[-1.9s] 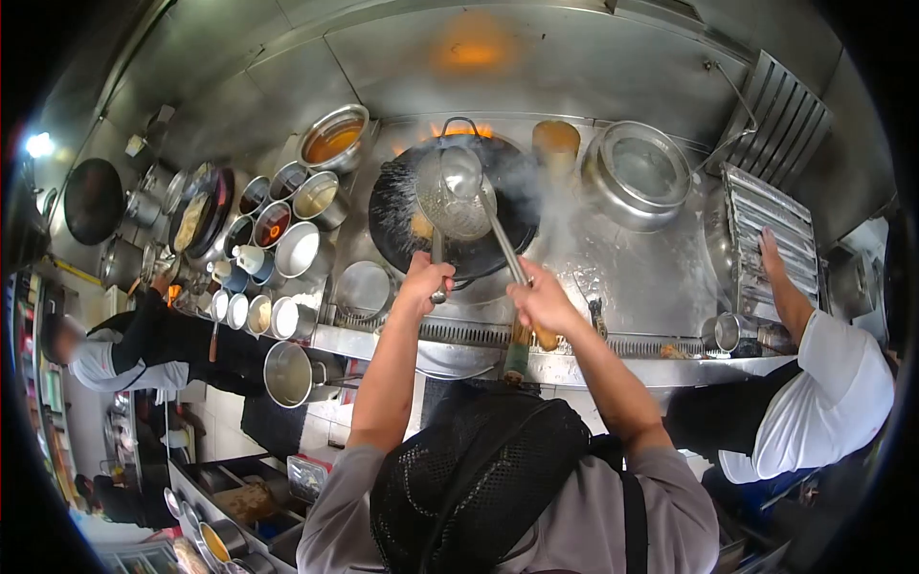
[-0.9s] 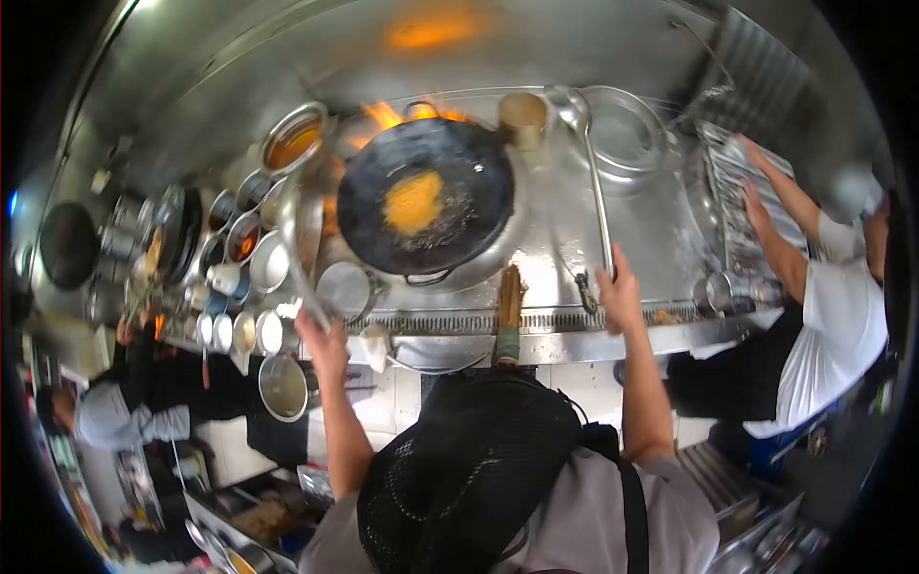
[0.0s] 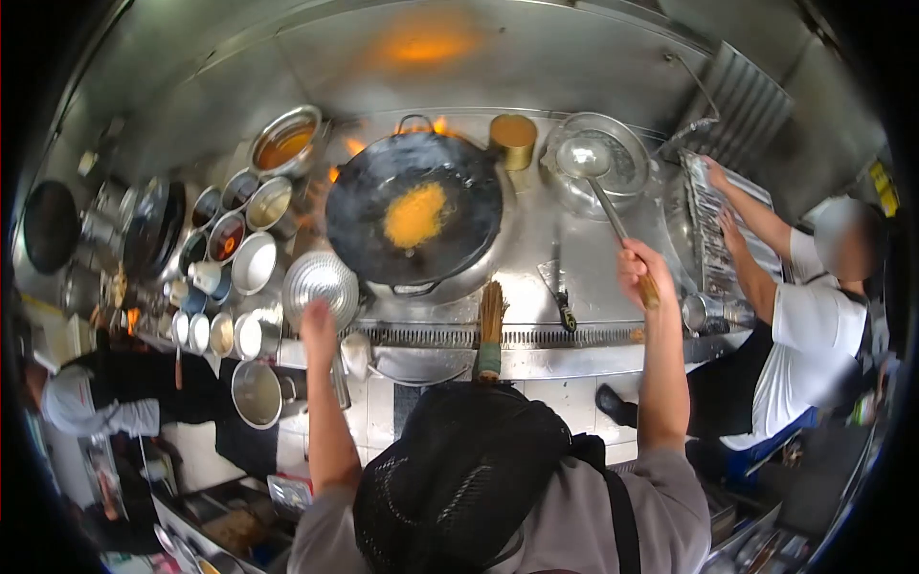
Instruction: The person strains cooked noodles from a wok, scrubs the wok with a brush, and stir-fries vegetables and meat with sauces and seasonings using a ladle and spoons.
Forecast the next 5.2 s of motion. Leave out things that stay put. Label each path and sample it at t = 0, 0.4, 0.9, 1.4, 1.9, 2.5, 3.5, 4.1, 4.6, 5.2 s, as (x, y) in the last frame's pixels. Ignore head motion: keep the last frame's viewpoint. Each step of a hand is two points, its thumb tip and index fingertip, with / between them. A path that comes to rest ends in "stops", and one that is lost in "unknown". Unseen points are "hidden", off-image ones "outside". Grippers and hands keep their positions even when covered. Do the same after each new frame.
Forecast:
long steel ladle with wooden grip: (612, 215) (526, 238) (482, 258) (443, 204) (450, 216) (442, 247) (470, 256) (440, 239) (511, 254) (461, 239)
clump of yellow noodles: (415, 215) (415, 215) (391, 208) (410, 213) (415, 223) (406, 227) (381, 214) (435, 221) (390, 222) (385, 207)
folded white cloth: (356, 353) (356, 353) (355, 353) (365, 348) (351, 354) (332, 350) (357, 349) (371, 339) (379, 309) (402, 293)
left hand: (331, 312)/(323, 296) (426, 304)/(423, 286) (355, 369)/(331, 350) (370, 357)/(351, 347) (350, 358)/(341, 349) (328, 347)/(326, 333) (338, 336)/(354, 329) (351, 322)/(370, 318) (352, 291)/(378, 287) (405, 278)/(405, 276)
right hand: (628, 235)/(630, 243) (551, 301)/(556, 272) (546, 307)/(527, 276) (469, 259)/(473, 227) (483, 267)/(487, 238) (490, 296)/(484, 266) (534, 310)/(522, 279) (496, 283)/(481, 252) (588, 295)/(567, 265) (512, 286)/(502, 257)

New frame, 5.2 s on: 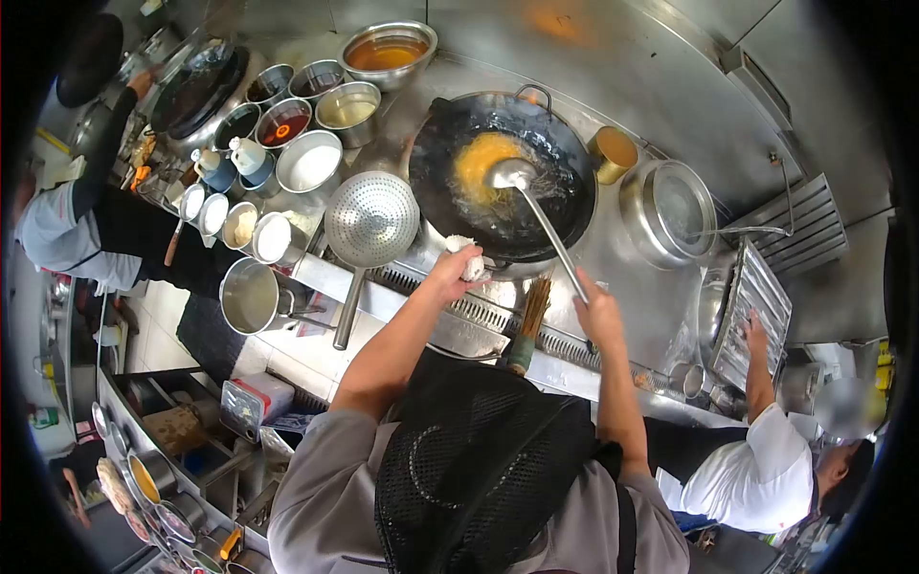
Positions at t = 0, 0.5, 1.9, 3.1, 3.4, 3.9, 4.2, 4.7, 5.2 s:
black wok: (503, 178) (504, 178) (485, 198) (476, 186) (476, 182) (462, 160) (500, 175) (527, 174) (504, 185)
long steel ladle with wooden grip: (549, 231) (574, 253) (550, 144) (496, 99) (465, 84) (396, 59) (606, 113) (701, 261) (700, 297)
clump of yellow noodles: (485, 165) (492, 191) (472, 210) (414, 201) (383, 221) (364, 231) stops
folded white cloth: (465, 257) (466, 257) (415, 283) (407, 285) (412, 287) (403, 290) (443, 283) (461, 251) (386, 299)
left hand: (479, 245)/(477, 243) (482, 245)/(481, 244) (433, 276)/(440, 273) (423, 274)/(433, 276) (428, 278)/(441, 277) (415, 279)/(441, 288) (454, 279)/(457, 273) (466, 231)/(462, 236) (390, 297)/(381, 285)
right hand: (577, 297)/(580, 266) (587, 344)/(600, 319) (586, 203)/(590, 168) (562, 156)/(553, 111) (539, 136)/(522, 90) (508, 93)/(463, 52) (661, 217)/(667, 170) (690, 278)/(698, 275) (710, 323)/(703, 315)

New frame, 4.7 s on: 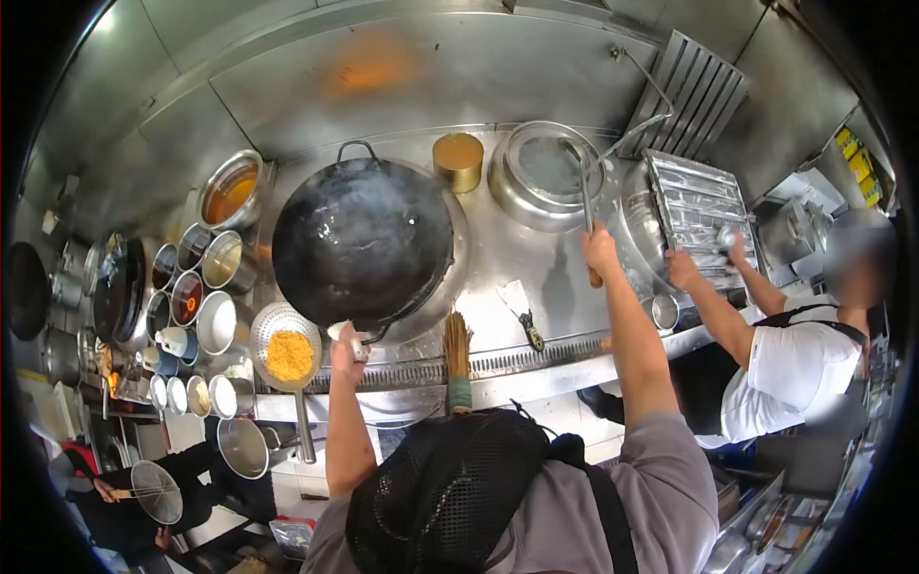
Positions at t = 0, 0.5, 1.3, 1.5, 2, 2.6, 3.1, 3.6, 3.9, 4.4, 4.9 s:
black wok: (362, 245) (345, 268) stops
long steel ladle with wooden grip: (587, 205) (590, 249) (415, 354) (412, 314) (406, 307) (269, 201) (303, 175) (356, 337) (357, 345) (295, 190) (302, 199)
perforated steel skimmer: (287, 353) (287, 353) (287, 353) (287, 353) (270, 362) (311, 281) (315, 264) (320, 274) (315, 279) (302, 268) (310, 285)
clump of yellow noodles: (289, 354) (289, 354) (289, 354) (289, 354) (267, 367) (286, 205) (305, 185) (332, 285) (331, 291) (301, 204) (303, 222)
folded white cloth: (349, 340) (324, 405) stops
left hand: (348, 319)/(351, 323) (328, 402)/(319, 394) (379, 349)/(366, 328) (327, 373)/(306, 353) (294, 440)/(293, 440) (327, 381)/(324, 375) (329, 371)/(327, 365) (329, 348)/(326, 348) (331, 356)/(328, 355) (320, 367)/(318, 356) (328, 388)/(326, 373)
right hand: (584, 230)/(594, 220) (616, 267)/(603, 264) (453, 403)/(452, 378) (467, 389)/(463, 350) (460, 372)/(460, 343) (299, 267)/(308, 248) (328, 245)/(333, 227) (392, 377)/(387, 379) (394, 385)/(390, 387) (320, 233)/(323, 241) (329, 260)/(331, 248)

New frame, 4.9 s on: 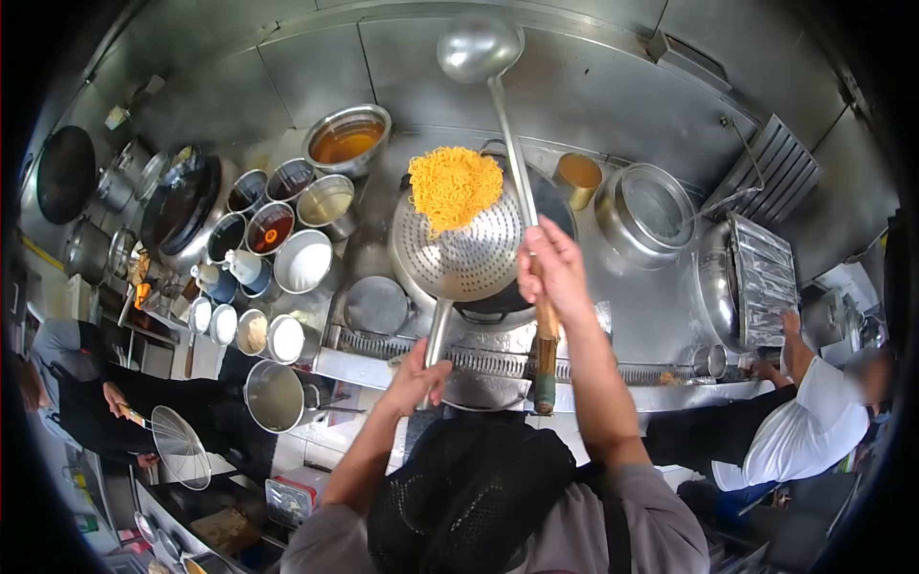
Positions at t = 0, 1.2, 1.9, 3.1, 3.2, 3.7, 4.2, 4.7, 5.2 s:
long steel ladle with wooden grip: (515, 161) (524, 258) (577, 246) (690, 273) (680, 282) (629, 309) (590, 348) stops
perforated steel skimmer: (457, 247) (169, 476) (155, 426) (373, 310) stops
clump of yellow noodles: (455, 187) (192, 485) hidden hidden hidden hidden hidden hidden hidden
folded white cloth: (401, 375) (401, 375) (401, 375) (401, 375) (401, 375) (401, 374) (400, 372) (416, 363) (442, 332)
bamboo wok brush: (546, 373) (546, 373) (546, 373) (546, 373) (546, 373) (546, 373) (542, 362) (554, 375) (547, 283)
left hand: (452, 353)/(449, 338) (235, 530)/(209, 528) (242, 507)/(206, 505) (501, 244)/(499, 233) (523, 235)/(521, 228) (457, 291)/(450, 272) (401, 374)/(373, 365) (417, 357)/(408, 342) (420, 314)/(446, 314)
right hand: (532, 225)/(522, 216) (545, 308)/(533, 300) (578, 307)/(582, 289) (709, 298)/(706, 307) (705, 313)/(697, 311) (634, 369)/(643, 341) (533, 381)/(554, 367) (556, 408)/(574, 378) (569, 331)/(584, 302)

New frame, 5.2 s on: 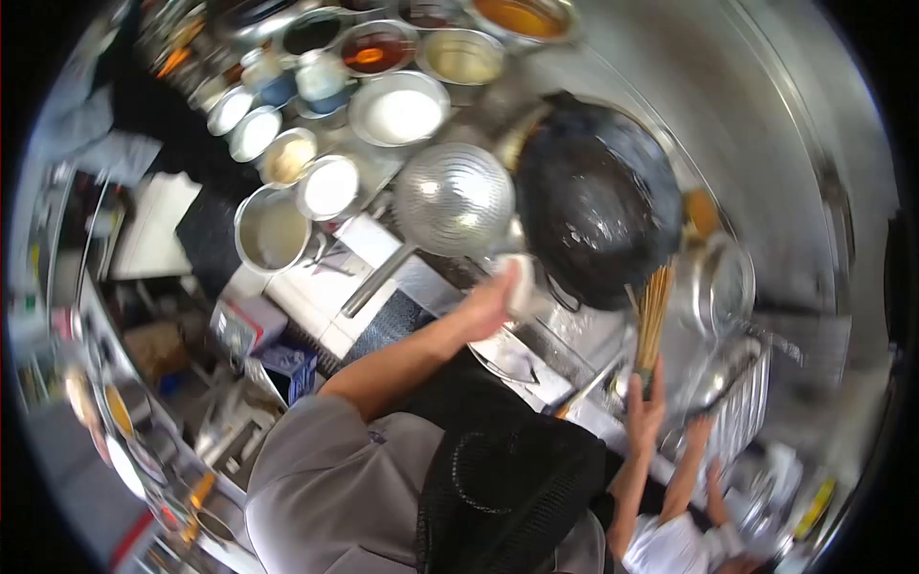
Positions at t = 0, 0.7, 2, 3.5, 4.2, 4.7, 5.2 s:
black wok: (597, 204) (594, 208) (597, 204) (597, 208) (596, 202) (589, 178) (592, 189)
folded white cloth: (515, 284) (559, 283) (551, 266) (533, 281) (529, 274) (517, 255) (524, 261)
bamboo wok brush: (650, 324) (629, 182) (555, 204) (638, 203) (585, 209) (611, 208) (640, 289)
left hand: (512, 259)/(533, 271) (562, 279)/(542, 271) (551, 267)/(529, 259) (547, 276)/(545, 264) (544, 266)/(544, 257) (531, 253)/(529, 240) (538, 263)/(535, 246)
right hand: (632, 374)/(656, 355) (627, 205)/(637, 185) (564, 244)/(567, 217) (633, 233)/(649, 211) (588, 246)/(602, 222) (613, 232)/(623, 213) (638, 326)/(648, 300)

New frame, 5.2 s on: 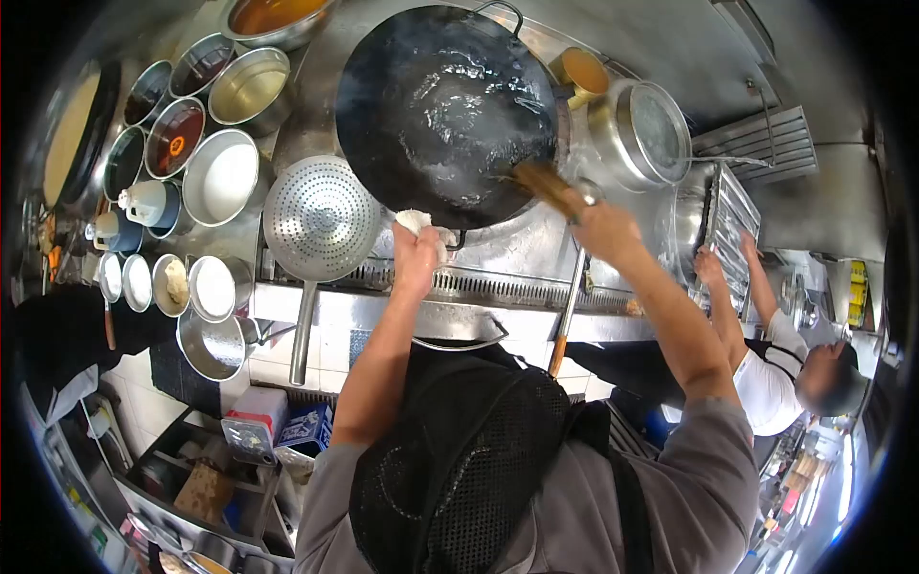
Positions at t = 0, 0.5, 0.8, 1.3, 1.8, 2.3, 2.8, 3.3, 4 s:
black wok: (447, 118) (455, 123) (467, 135) (463, 134) (475, 135) (486, 155) (517, 175) (584, 199) (475, 139)
folded white cloth: (419, 231) (420, 232) (427, 240) (427, 245) (425, 239) (441, 275) (472, 310) (482, 308) (431, 239)
bamboo wok brush: (551, 189) (561, 122) (521, 175) (523, 119) (530, 205) (561, 327) (584, 227) (638, 277) (721, 207)
left hand: (430, 227)/(419, 211) (433, 227)/(426, 213) (440, 233)/(437, 221) (441, 238)/(439, 229) (440, 232)/(439, 224) (455, 265)/(456, 256) (489, 303)/(466, 293) (487, 309)/(481, 288) (439, 230)/(427, 222)
right hand: (571, 228)/(569, 195) (584, 171)/(594, 129) (544, 195)/(539, 163) (533, 155)/(544, 120) (550, 231)/(553, 200) (561, 358)/(582, 334) (598, 248)/(574, 226) (659, 291)/(629, 258) (687, 254)/(729, 237)

